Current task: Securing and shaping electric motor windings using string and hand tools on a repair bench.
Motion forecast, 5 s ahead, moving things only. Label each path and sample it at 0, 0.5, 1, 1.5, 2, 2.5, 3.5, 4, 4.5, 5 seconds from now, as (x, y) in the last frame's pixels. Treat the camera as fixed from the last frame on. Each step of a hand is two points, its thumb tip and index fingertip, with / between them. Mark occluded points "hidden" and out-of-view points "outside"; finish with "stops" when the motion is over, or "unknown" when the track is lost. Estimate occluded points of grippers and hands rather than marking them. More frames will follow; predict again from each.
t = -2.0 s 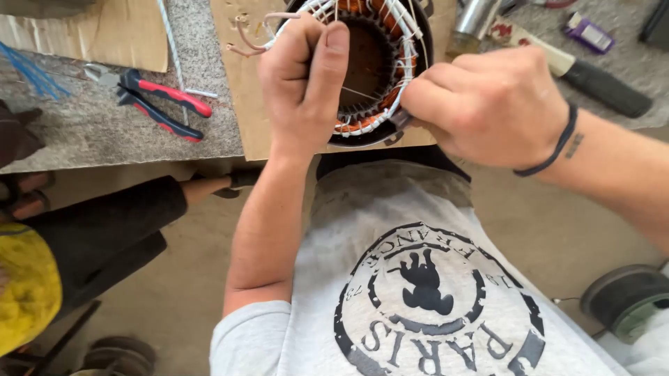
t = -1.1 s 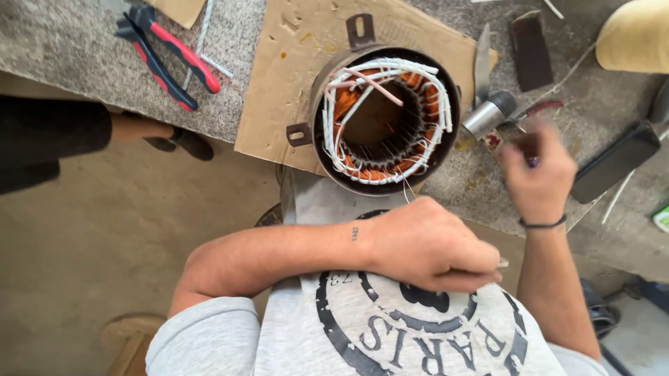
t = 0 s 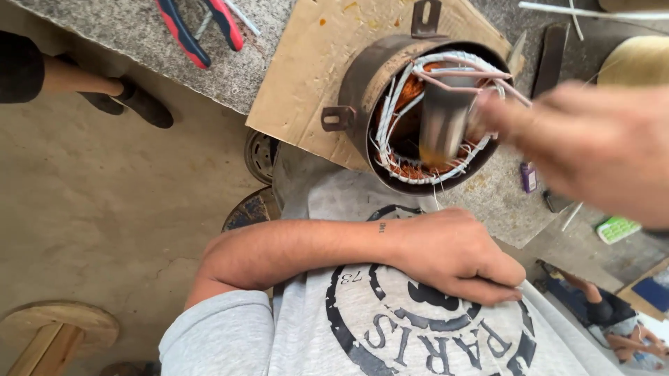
motor stator with copper windings: (429, 115) (429, 115) (429, 115) (429, 115) (429, 115) (436, 125) (428, 128) (429, 126) (428, 125) (414, 124)
soft-faced mallet: (470, 123) (458, 141) (492, 103) (503, 121) (499, 168) (518, 169) stops
white lacing string with wire needle: (436, 196) (437, 205) (443, 210) (447, 218) (470, 224) (603, 268) (527, 276) (459, 256) (432, 231) (528, 245)
left hand: (514, 296)/(484, 273) (515, 309)/(480, 282) (526, 312)/(486, 286) (524, 321)/(483, 293) (507, 328)/(464, 306) (610, 283)/(548, 260) (461, 192)/(441, 199) (461, 194)/(440, 196) (470, 200)/(446, 197) (455, 186)/(446, 197)
right hand: (525, 147)/(481, 100) (522, 158)/(470, 135) (483, 78)/(544, 168) (540, 145)/(528, 103) (488, 184)/(512, 158) (510, 204)/(484, 197) (488, 237)/(478, 222) (456, 200)/(458, 203) (456, 201)/(463, 198) (572, 285)/(537, 283)

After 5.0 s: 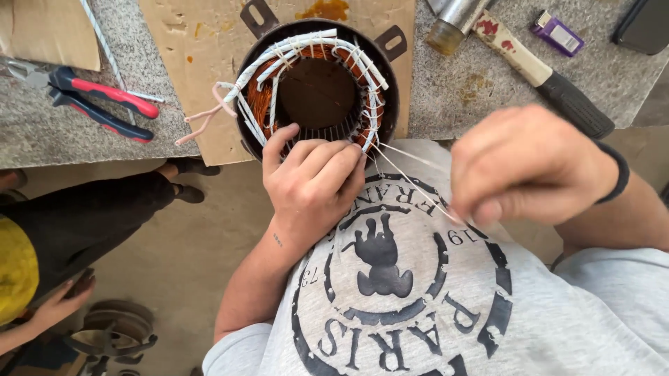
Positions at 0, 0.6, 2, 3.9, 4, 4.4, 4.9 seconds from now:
motor stator with copper windings: (319, 92) (318, 90) (304, 97) hidden (323, 111) (323, 106) (324, 100)
white lacing string with wire needle: (418, 186) (427, 193) (432, 146) (382, 152) (373, 169) (369, 196) (361, 188)
left hand: (354, 144)/(356, 158) (357, 143)/(357, 158) (372, 102)/(333, 131) (315, 137)/(295, 158) (302, 151)/(293, 165) (307, 174)/(296, 177) (305, 179)/(287, 177)
right hand: (480, 219)/(455, 225) (497, 223)/(437, 228) (350, 87)/(254, 10) unknown

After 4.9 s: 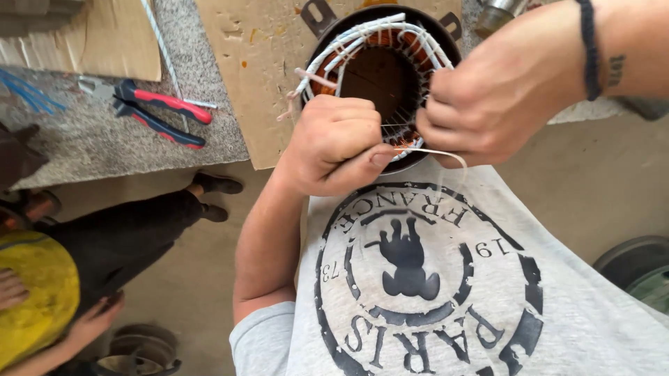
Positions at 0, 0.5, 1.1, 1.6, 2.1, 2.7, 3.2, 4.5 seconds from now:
white lacing string with wire needle: (447, 157) (455, 152) (451, 148) (445, 140) (418, 172) (448, 177) (466, 146) (420, 77)
left hand: (389, 149)/(357, 156) (394, 137)/(357, 151) (384, 138)/(349, 149) (398, 131)/(361, 144) (408, 205)/(353, 202) (470, 207)/(419, 203) (440, 109)/(458, 101) (419, 135)/(425, 167)
right hand: (443, 162)/(455, 112) (436, 149)/(448, 118) (434, 139)/(446, 119) (469, 132)/(472, 109) (483, 139)/(486, 139) (466, 140)/(462, 135) (439, 169)/(444, 133) (560, 99)/(587, 69)

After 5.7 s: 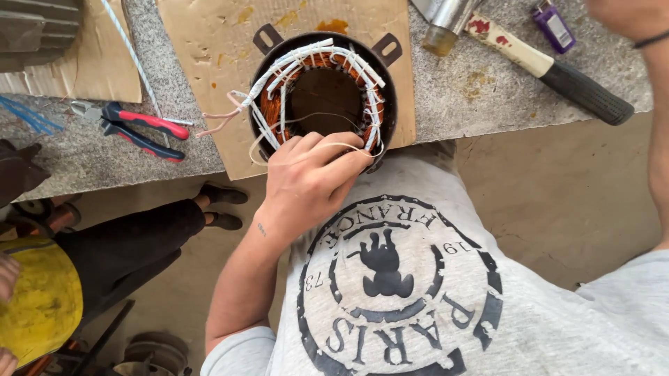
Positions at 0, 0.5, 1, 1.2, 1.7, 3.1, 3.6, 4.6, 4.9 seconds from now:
motor stator with copper windings: (324, 100) (315, 112) (316, 107) (315, 104) (314, 96) (309, 97) stops
small red-handled needle-nose pliers: hidden (665, 114) (482, 219) (446, 188) (368, 163) (397, 130) (379, 153) (413, 138) (449, 99)
white lacing string with wire needle: (319, 146) (309, 153) (298, 161) (297, 156) (252, 132) (314, 120) (295, 150) (297, 159) (292, 152)
left hand: (358, 159)/(368, 158) (353, 165)/(360, 166) (346, 160)/(359, 165) (352, 156)/(363, 148) (343, 155)/(348, 139) (346, 140)/(329, 149) (344, 147)/(344, 154) (356, 140)/(364, 139) (354, 138)/(357, 135)

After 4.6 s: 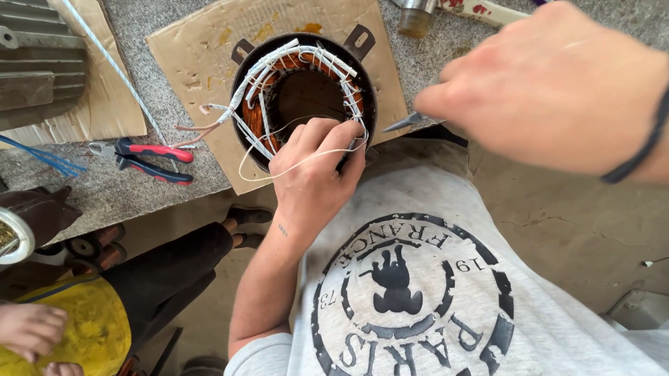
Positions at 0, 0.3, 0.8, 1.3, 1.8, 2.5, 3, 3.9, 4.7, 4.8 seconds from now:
motor stator with copper windings: (303, 102) (300, 99) (284, 100) (283, 102) (291, 96) (295, 94) (286, 89) (304, 99) (299, 109) (299, 108)
small red-handled needle-nose pliers: (410, 121) (451, 80) (451, 74) (450, 69) stops
white lacing string with wire needle: (298, 162) (292, 157) (287, 164) (297, 169) (269, 111) (300, 171) (297, 165) (369, 86) (372, 91) (376, 87)
left hand: (354, 135)/(361, 132) (351, 132)/(354, 129) (351, 127)/(343, 136) (349, 128)/(340, 138) (346, 133)/(335, 136) (350, 140)/(334, 155) (332, 144)/(343, 126) (344, 106)/(313, 142) (340, 117)/(312, 145) (341, 117)/(316, 143)
right hand: (495, 100)/(482, 121) (480, 74)/(454, 69) (321, 92)/(320, 89) (309, 99)/(323, 103) (309, 117)/(318, 124) (324, 158)/(352, 156) (295, 157)/(314, 165) (297, 87)/(243, 53) (298, 88)/(238, 61) (295, 84)/(241, 61)

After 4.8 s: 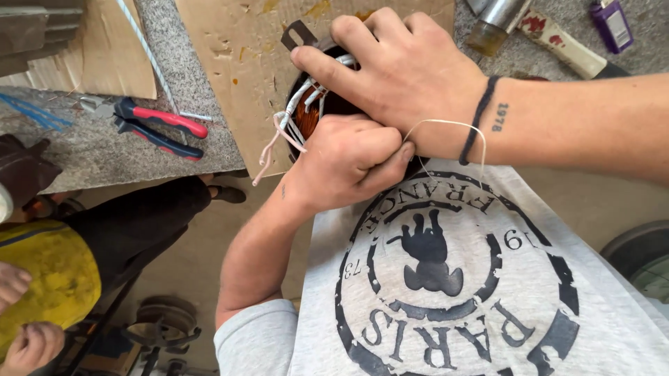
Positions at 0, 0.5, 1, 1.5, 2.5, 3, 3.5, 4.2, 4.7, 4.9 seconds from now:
motor stator with copper windings: (350, 113) (347, 111) (324, 116) (327, 109) (345, 104) (350, 98) (353, 102) (350, 99) (350, 99) (339, 103)
white lacing string with wire needle: (455, 123) (462, 125) (465, 216) (511, 222) (402, 142) (420, 155) (472, 202) (485, 188) (422, 139) (408, 126)
left hand: (409, 145)/(372, 164) (408, 140)/(365, 168) (431, 220)/(425, 200) (381, 150)/(377, 150) (395, 156)/(392, 154) (401, 150)/(400, 147) (402, 145)/(404, 147) (449, 177)/(438, 176) (432, 167)/(384, 171) (427, 159)/(378, 164)
right hand: (353, 87)/(301, 52) (365, 113)/(325, 77) (407, 153)/(411, 141) (426, 178)/(425, 174) (418, 125)/(431, 125) (469, 218)/(453, 173) outside/(540, 281) (574, 267)/(516, 254) (399, 132)/(356, 46) (388, 108)/(314, 29)

